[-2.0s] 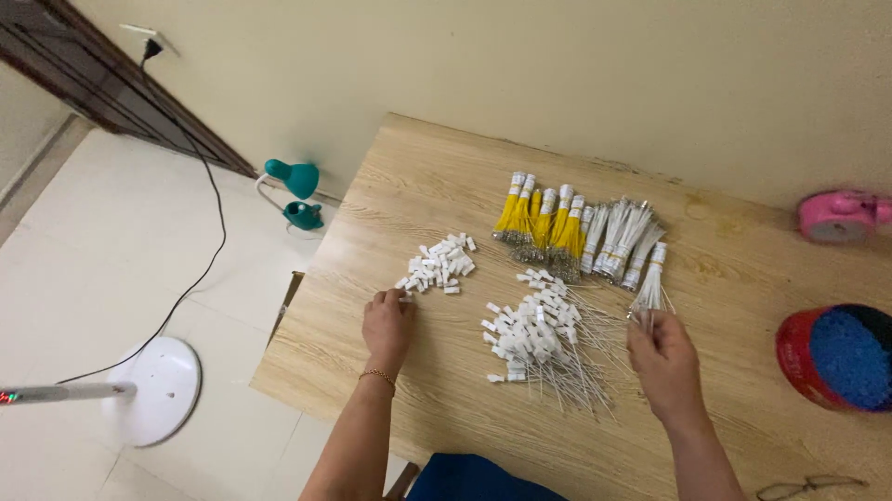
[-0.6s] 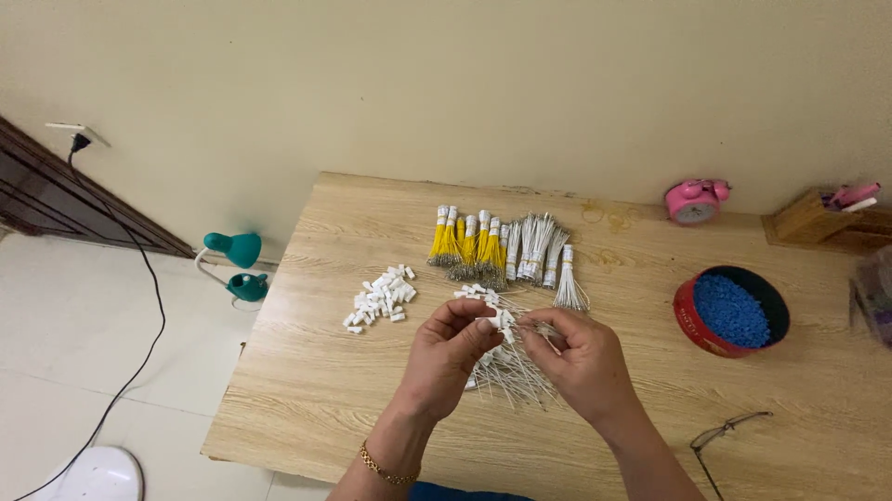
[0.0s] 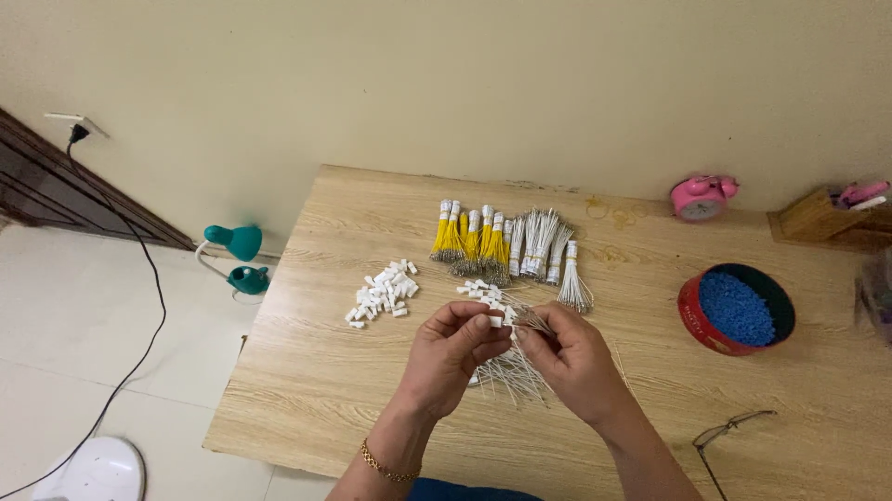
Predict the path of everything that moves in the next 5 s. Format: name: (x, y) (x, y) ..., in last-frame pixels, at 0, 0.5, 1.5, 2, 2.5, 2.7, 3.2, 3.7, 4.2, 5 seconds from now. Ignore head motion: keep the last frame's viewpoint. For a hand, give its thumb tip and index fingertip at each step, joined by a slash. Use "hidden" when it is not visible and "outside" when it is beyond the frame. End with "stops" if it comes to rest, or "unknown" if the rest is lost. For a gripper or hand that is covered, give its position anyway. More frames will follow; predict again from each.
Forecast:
bunch of white wires: (537, 324) (519, 325) (555, 313) (546, 313) (552, 327) (548, 331) (546, 325) (513, 323) (512, 337) (526, 329)
small white plastic connector: hidden hidden hidden (461, 301) (509, 303) (508, 305) (504, 315) hidden hidden hidden
left hand: (481, 319)/(486, 313) (484, 320)/(484, 315) (395, 321)/(399, 309) (464, 305)/(462, 300) (496, 309)/(498, 303) (497, 313)/(497, 307) (500, 314)/(497, 313) (480, 311)/(474, 304) (397, 325)/(399, 321) (492, 319)/(498, 314)
right hand: (520, 338)/(522, 327) (506, 330)/(513, 324) (545, 317)/(542, 317) (526, 316)/(523, 312) (538, 337)/(543, 324) (532, 340)/(544, 326) (530, 337)/(536, 326) (507, 332)/(506, 332) (509, 337)/(509, 342) (513, 331)/(513, 332)

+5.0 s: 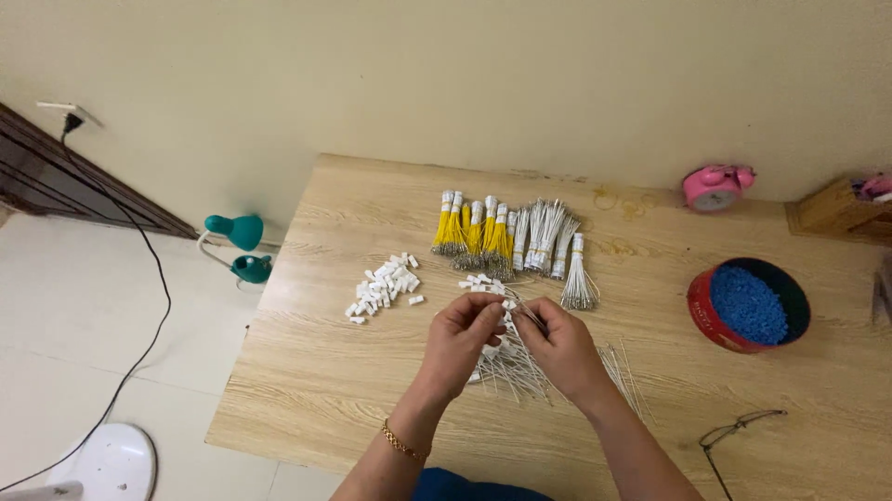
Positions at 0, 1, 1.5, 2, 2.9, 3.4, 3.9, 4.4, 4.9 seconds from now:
bunch of white wires: (531, 317) (549, 324) (541, 321) (522, 322) (526, 313) (529, 317) (533, 322) (537, 329) (541, 334)
small white plastic connector: (507, 305) (501, 309) (497, 312) (497, 319) (487, 431) stops
small white plastic connector: hidden hidden hidden hidden (421, 309) (400, 334) (443, 333) (489, 321) (489, 325)
left hand: (496, 307)/(502, 302) (484, 300)/(495, 298) (482, 300)/(490, 302) (481, 307)/(487, 313) (421, 315)/(414, 310) (400, 341)/(397, 333) (444, 337)/(443, 330) (474, 323)/(482, 317) (470, 323)/(480, 316)
right hand: (517, 319)/(517, 320) (531, 328)/(540, 326) (524, 328)/(528, 325) (507, 325)/(513, 320) (522, 318)/(514, 327) (568, 330)/(560, 327) (534, 412)/(539, 404) (537, 330)/(528, 322) (521, 342)/(520, 333)

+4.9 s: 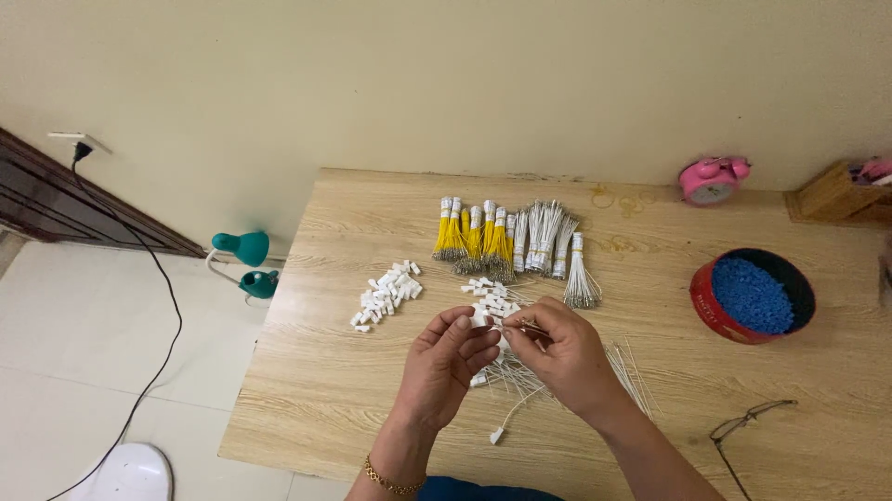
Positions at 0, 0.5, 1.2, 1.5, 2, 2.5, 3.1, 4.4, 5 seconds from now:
bunch of white wires: (528, 328) (524, 331) (513, 326) (505, 331) (495, 322) (500, 339) (503, 322) (516, 321) (520, 324)
left hand: (461, 320)/(470, 313) (472, 325)/(478, 320) (472, 321)/(476, 320) (468, 320)/(471, 320) (462, 321)/(465, 321) (394, 319)/(390, 315) (368, 335)/(362, 333) (475, 316)/(488, 315) (483, 320)/(491, 314)
right hand: (509, 336)/(508, 328) (510, 338)/(515, 328) (503, 334)/(509, 326) (495, 335)/(499, 327) (485, 328)/(489, 323) (488, 345)/(492, 341) (499, 326)/(497, 322) (502, 325)/(501, 319) (506, 326)/(506, 323)

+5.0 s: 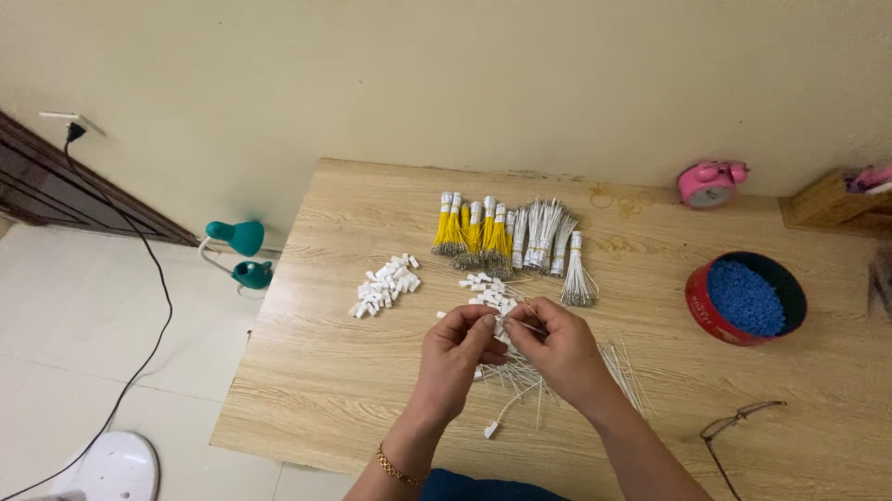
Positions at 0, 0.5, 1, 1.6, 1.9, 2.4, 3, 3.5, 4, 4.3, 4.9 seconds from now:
bunch of white wires: (525, 324) (533, 321) (527, 328) (517, 327) (517, 327) (498, 332) (504, 324) (507, 328) (517, 344) (525, 350) (531, 351)
small white plastic connector: (498, 323) (488, 318) (487, 321) (483, 320) (491, 323) (483, 376) (475, 429) stops
small white plastic connector: hidden hidden hidden hidden hidden hidden hidden (372, 310) (474, 321) (486, 330) (491, 339)
left hand: (488, 320)/(496, 314) (476, 315)/(482, 305) (472, 314)/(478, 307) (470, 312)/(475, 307) (476, 315)/(479, 312) (454, 320)/(454, 315) (360, 313)/(353, 302) (373, 316)/(367, 309) (457, 317)/(466, 306) (466, 323)/(475, 319) (473, 330)/(480, 331)
right hand: (511, 326)/(511, 324) (516, 324)/(513, 319) (506, 334)/(512, 329) (503, 333)/(509, 329) (506, 330)/(509, 323) (490, 339)/(492, 336) (501, 330)/(504, 321) (496, 336)/(494, 328) (507, 355)/(506, 344) (515, 361)/(519, 348) (521, 358)/(527, 347)

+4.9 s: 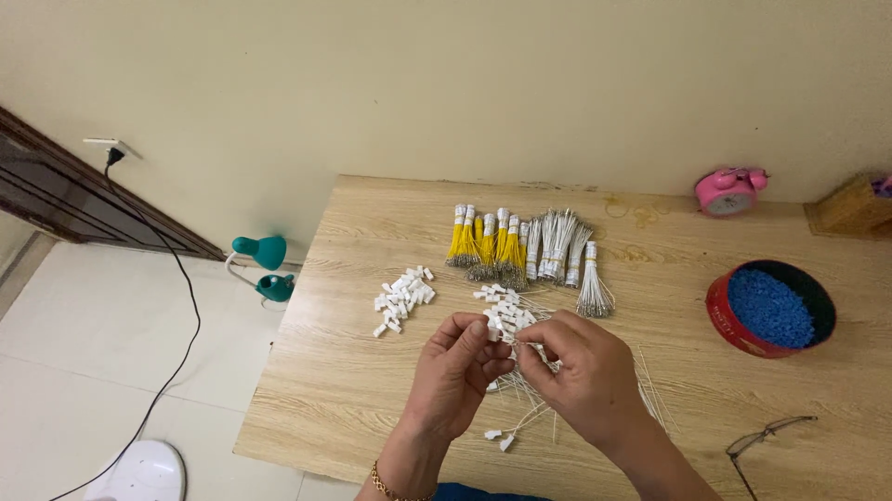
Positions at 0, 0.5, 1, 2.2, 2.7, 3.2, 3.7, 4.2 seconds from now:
bunch of white wires: (530, 344) (527, 337) (494, 325) (524, 326) (526, 328) (525, 332) (522, 329) hidden
small white plastic connector: hidden hidden hidden (487, 319) (492, 323) (490, 328) (492, 328) (502, 331)
left hand: (476, 325)/(483, 326) (483, 322)/(489, 325) (453, 318)/(447, 309) (477, 320)/(482, 314) (477, 322)/(488, 317) (476, 325)/(487, 320) (478, 326)/(488, 323) (491, 332)/(497, 330)
right hand: (520, 350)/(526, 340) (518, 347)/(522, 336) (487, 335)/(491, 332) (509, 332)/(513, 329) stops

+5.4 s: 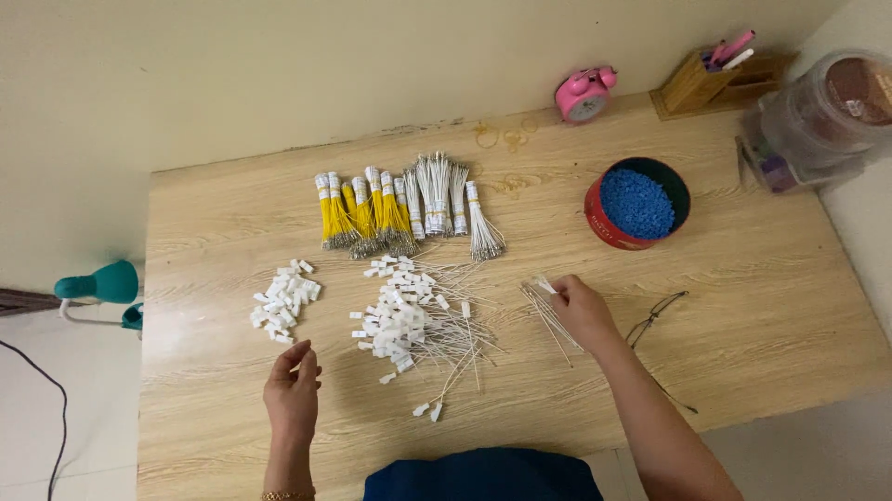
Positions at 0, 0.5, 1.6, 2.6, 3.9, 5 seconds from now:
bunch of white wires: (549, 289) (575, 281) (460, 304) (415, 366) (404, 358) (485, 325)
small white plastic connector: hidden hidden (300, 325) (397, 337) (413, 341) hidden
left hand: (311, 354)/(310, 345) (304, 364)/(294, 358) (302, 331)/(292, 328) (393, 343)/(400, 325) (399, 349)/(406, 337) (395, 363)/(389, 352)
right hand: (552, 295)/(557, 288) (573, 283)/(579, 279) (467, 315)/(467, 316) (430, 349)/(436, 333) (429, 352)/(433, 338) (478, 331)/(493, 332)

